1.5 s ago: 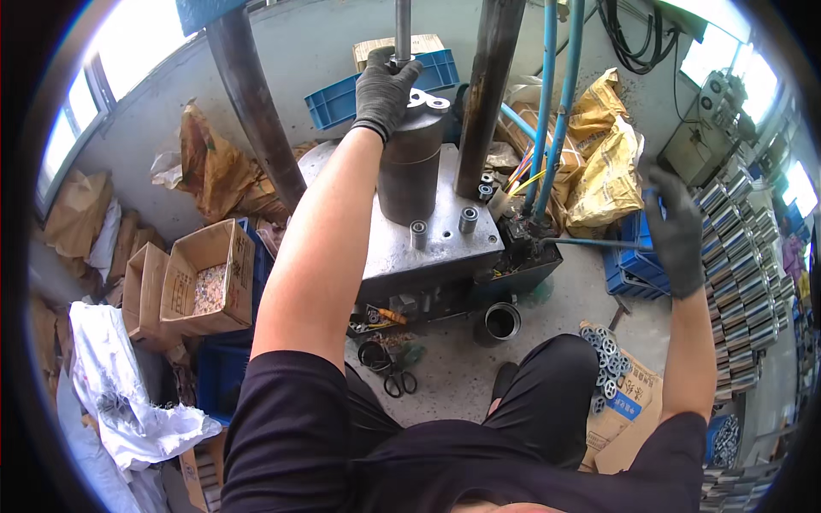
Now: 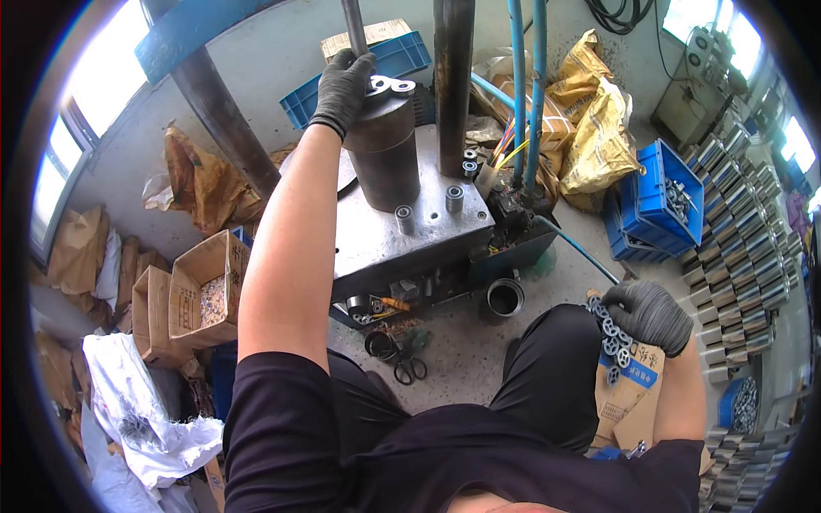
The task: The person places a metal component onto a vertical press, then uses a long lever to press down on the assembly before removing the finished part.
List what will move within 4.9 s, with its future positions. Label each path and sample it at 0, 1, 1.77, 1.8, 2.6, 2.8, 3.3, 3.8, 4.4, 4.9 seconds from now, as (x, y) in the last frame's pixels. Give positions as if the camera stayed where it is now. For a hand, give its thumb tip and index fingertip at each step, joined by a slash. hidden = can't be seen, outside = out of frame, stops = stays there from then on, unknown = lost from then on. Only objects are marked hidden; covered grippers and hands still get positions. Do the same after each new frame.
long blue press lever with ball knob: (586, 254) (584, 253) (592, 208) (592, 199) (592, 174) (590, 176) (589, 199) (605, 245) stops
small steel ball bearing: (403, 212) (403, 212) (403, 212) (403, 212) (403, 212) (403, 212) hidden hidden (441, 279) (464, 248)
left hand: (370, 57)/(369, 59) (370, 63)/(370, 63) (373, 61)/(370, 62) (373, 61)/(370, 62) (352, 45)/(359, 52) (330, 75)/(334, 73) (405, 212)/(404, 207) (409, 218)/(405, 209) (438, 268)/(438, 253) (352, 76)/(335, 67)
right hand: (612, 310)/(608, 301) (616, 305)/(607, 292) (641, 161)/(640, 154) (641, 132)/(641, 127) (618, 94)/(614, 84) (623, 99)/(617, 84) (640, 135)/(632, 118) (545, 290)/(535, 275) (443, 293)/(435, 270) (462, 262)/(465, 247)

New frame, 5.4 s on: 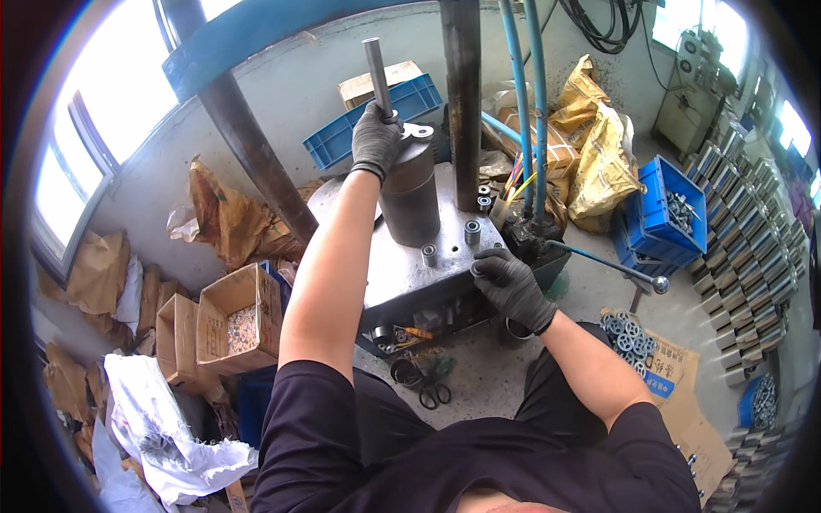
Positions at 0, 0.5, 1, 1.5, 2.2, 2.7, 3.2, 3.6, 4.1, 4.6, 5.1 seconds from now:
long blue press lever with ball knob: (603, 262) (603, 262) (603, 262) (603, 262) (603, 262) (601, 260) (590, 205) (590, 200) (590, 204) (597, 242) (588, 256)
steel shaft with fitted gear: (391, 128) (390, 126) (388, 126) (362, 125) (383, 111) (384, 108) (378, 108) (379, 104) (387, 94) (394, 98) (396, 93)
steel sleeve tube: (377, 74) (374, 75) (373, 76) (288, 140) (318, 82) (325, 70) (321, 68) (334, 58) (364, 29) (381, 33) (380, 27)
small steel ball bearing: (477, 269) (425, 124) (417, 127) (409, 129) (409, 137) stops
left hand: (400, 120)/(393, 114) (398, 119)/(388, 113) (394, 118)/(385, 113) (350, 114)/(327, 118) (384, 99)/(363, 95) (379, 94)/(363, 88) (376, 92)/(368, 97) (380, 88)/(371, 89) (400, 81)/(380, 72) (404, 74)/(389, 70) (404, 73)/(389, 69)
right hand: (477, 282)/(478, 269) (429, 126)/(425, 117) (413, 137)/(413, 129) (405, 139)/(409, 119) (428, 155)/(425, 142) (634, 275)/(640, 267) (603, 127)/(605, 120) (605, 127)/(605, 122) (597, 129)/(604, 123) (629, 225)/(630, 209) (619, 298)/(611, 282)

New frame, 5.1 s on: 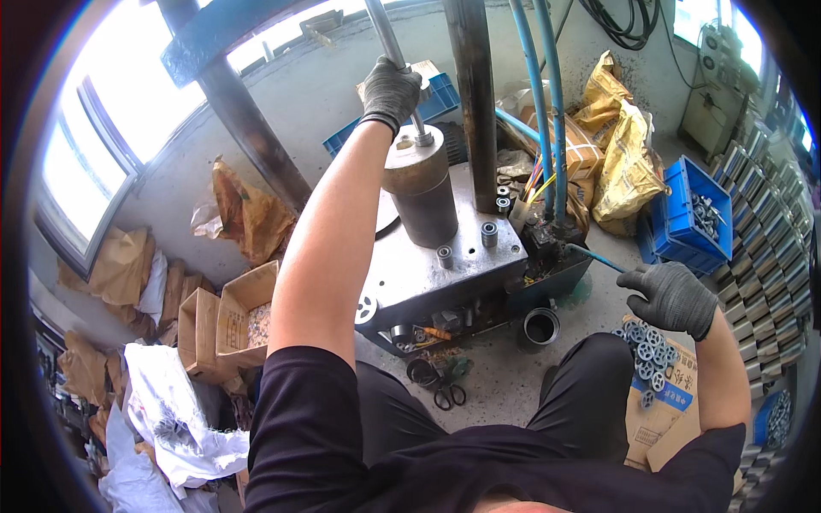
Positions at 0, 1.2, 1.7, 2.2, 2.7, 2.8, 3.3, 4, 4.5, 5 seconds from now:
long blue press lever with ball knob: (605, 262) (613, 255) (611, 252) (610, 276) (612, 280) (610, 279) (610, 277) (611, 197) (609, 208) (609, 263)
steel shaft with fitted gear: (409, 94) (409, 97) (411, 94) (411, 91) (411, 91) (411, 91) (411, 91) (410, 94) (448, 187) (447, 291)
steel sleeve tube: (384, 29) (386, 36) (393, 42) (387, 31) (388, 31) (388, 32) (389, 36) (389, 37) (360, 218) (415, 260)
small steel ball bearing: (423, 140) (423, 139) (424, 139) (423, 139) (423, 139) (423, 139) (423, 139) (423, 140) (452, 233) (476, 322)
left hand: (415, 74)/(400, 71) (416, 76)/(401, 72) (422, 78)/(400, 72) (420, 74)/(407, 72) (419, 78)/(401, 73) (418, 79)/(401, 72) (419, 77)/(407, 74) (416, 77)/(402, 75) (460, 177)/(443, 158) (427, 272)/(447, 270)
right hand: (635, 308)/(628, 290) (646, 236)/(643, 224) (655, 235)/(647, 213) (637, 326)/(631, 310) (637, 335)/(632, 325) (637, 334)/(632, 323) (638, 325)/(634, 316) (612, 107)/(613, 100) (619, 122)/(621, 118) (637, 267)/(636, 257)

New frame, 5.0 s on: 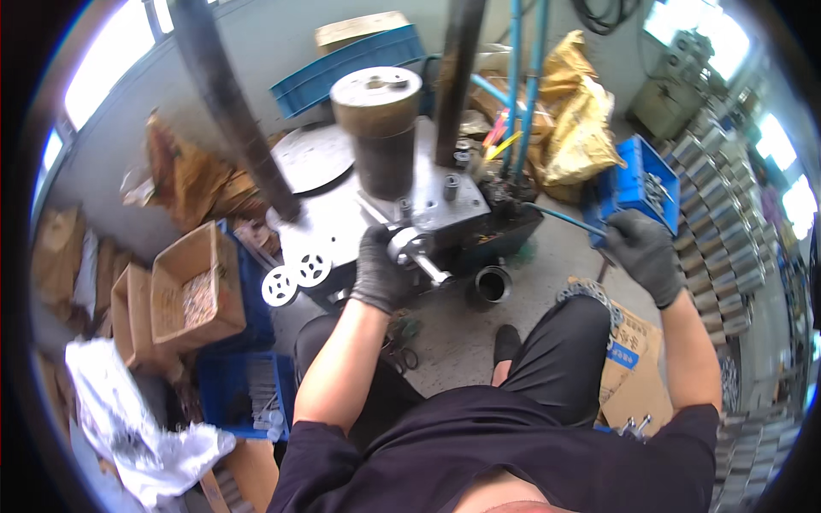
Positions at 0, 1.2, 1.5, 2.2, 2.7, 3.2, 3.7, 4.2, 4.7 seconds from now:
steel shaft with fitted gear: (408, 246) (453, 311) (498, 300) (697, 427) outside outside (624, 512) hidden hidden
small steel ball bearing: (440, 278) (469, 351) (501, 347) (678, 449) hidden hidden hidden hidden hidden
left hand: (386, 225)/(407, 224) (456, 282)/(460, 278) (476, 290)/(474, 271) (496, 291)/(499, 283) (491, 313)/(497, 305) (483, 322)/(493, 312) (490, 331)/(500, 320) (490, 323)/(499, 310) (292, 311)/(290, 298)
right hand: (612, 227)/(611, 217) (467, 283)/(443, 293) (536, 284)/(507, 293) (712, 421)/(704, 413) outside (636, 510)/outside outside (705, 363)/(709, 363) (524, 266)/(527, 259)

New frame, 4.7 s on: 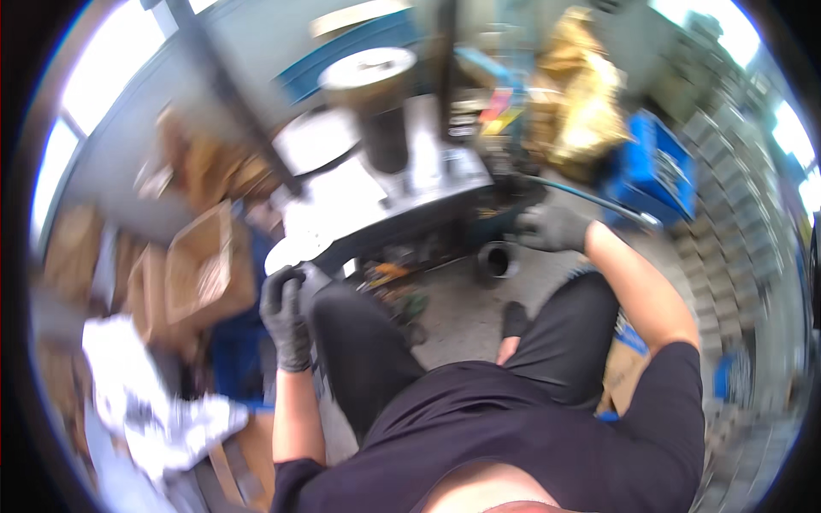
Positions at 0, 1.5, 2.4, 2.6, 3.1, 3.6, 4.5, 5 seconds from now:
plain stepped steel shaft: hidden hidden (305, 353) (261, 324) (322, 196) (349, 173) (405, 181) (419, 187)
small steel ball bearing: (449, 155) (449, 155) (449, 155) (449, 155) (449, 155) (445, 156) (446, 157) (432, 149)
left hand: (292, 281)/(291, 270) (351, 392)/(346, 386) (296, 357)/(295, 355) (260, 321)/(257, 322) (308, 172)/(303, 177) (360, 196)/(352, 190) (392, 208)/(397, 208) (406, 218)/(411, 212)
right hand: (524, 239)/(528, 233) (540, 230)/(541, 230) (485, 234)/(479, 224) (455, 177)/(451, 164) (456, 164)/(454, 144) (452, 170)/(451, 155) (452, 167)/(452, 157) (444, 152)/(438, 149)

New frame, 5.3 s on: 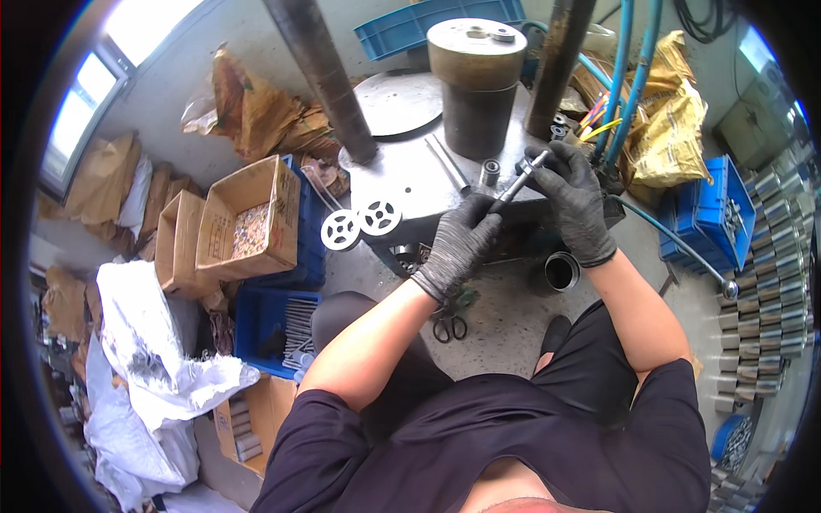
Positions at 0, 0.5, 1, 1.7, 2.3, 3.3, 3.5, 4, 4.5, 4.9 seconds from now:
steel sleeve tube: (448, 163) (448, 163) (448, 163) (448, 163) (448, 163) (448, 163) (448, 163) (432, 153) (428, 120) (327, 39)
plain stepped steel shaft: (514, 186) (485, 231) (374, 182) (325, 185) (358, 232) (499, 246) (491, 238) (464, 211) (458, 207) (437, 92)
small steel ball bearing: (527, 167) (475, 234) (357, 189) hidden hidden (495, 235) (486, 224) (461, 196) (462, 193) (441, 75)
round metal gear with cutouts: (340, 230) (340, 230) (353, 221) (355, 219) (336, 230) (521, 304) (515, 289) (490, 248) (474, 246) (469, 114)
left hand: (500, 216)/(500, 210) (414, 220)/(394, 198) (327, 221)/(346, 210) (332, 221)/(347, 212) (336, 217)/(343, 203) (519, 282)/(527, 287) (508, 268)/(515, 269) (483, 219)/(497, 233) (479, 227)/(482, 228) (468, 101)/(463, 92)
right hand: (544, 166)/(542, 146) (494, 216)/(477, 200) (368, 160)/(368, 160) (310, 194)/(321, 191) (332, 251)/(325, 232) (550, 269)/(535, 251) (570, 271)/(545, 252) (550, 280)/(541, 269) (536, 286)/(532, 278) (525, 293)/(531, 279)

